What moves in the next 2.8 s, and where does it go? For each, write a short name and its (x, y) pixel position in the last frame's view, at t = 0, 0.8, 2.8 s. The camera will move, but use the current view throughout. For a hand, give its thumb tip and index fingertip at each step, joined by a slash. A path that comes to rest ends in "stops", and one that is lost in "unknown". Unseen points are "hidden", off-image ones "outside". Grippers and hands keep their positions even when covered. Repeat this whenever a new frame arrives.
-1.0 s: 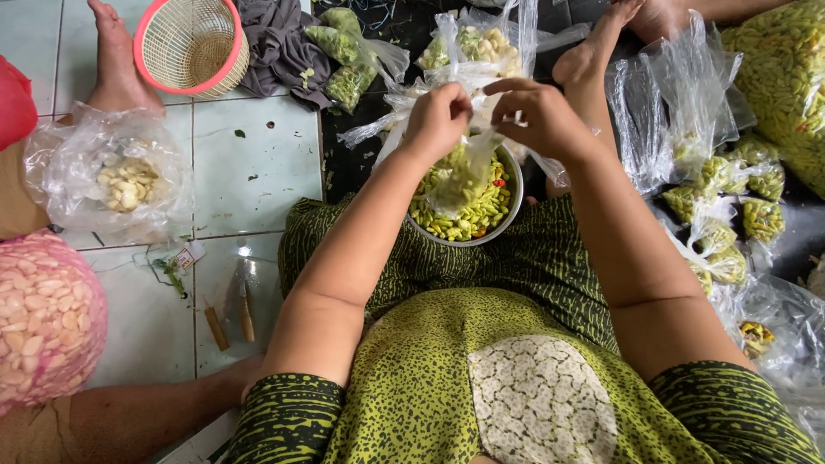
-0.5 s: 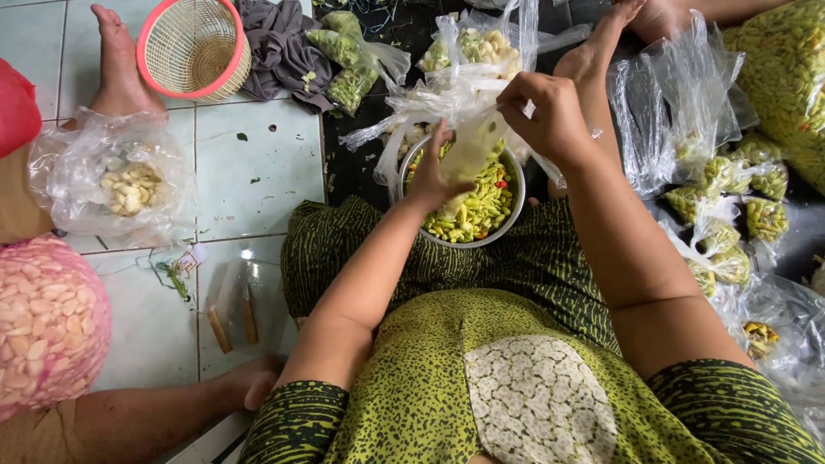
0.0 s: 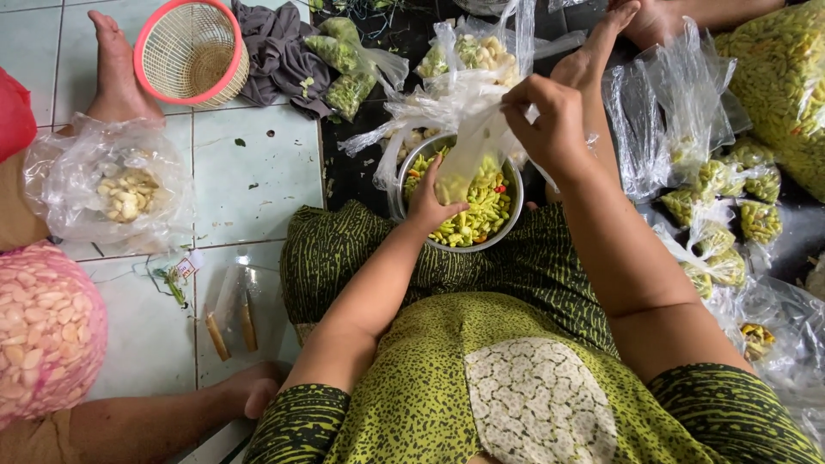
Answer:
small clear plastic bag of green chilies: (470, 153) (492, 133) hidden
left hand: (468, 206)/(436, 155) (468, 205)/(434, 166) (471, 227)/(471, 169)
right hand: (505, 101)/(507, 105) (580, 67)/(577, 68) (741, 156)/(778, 136)

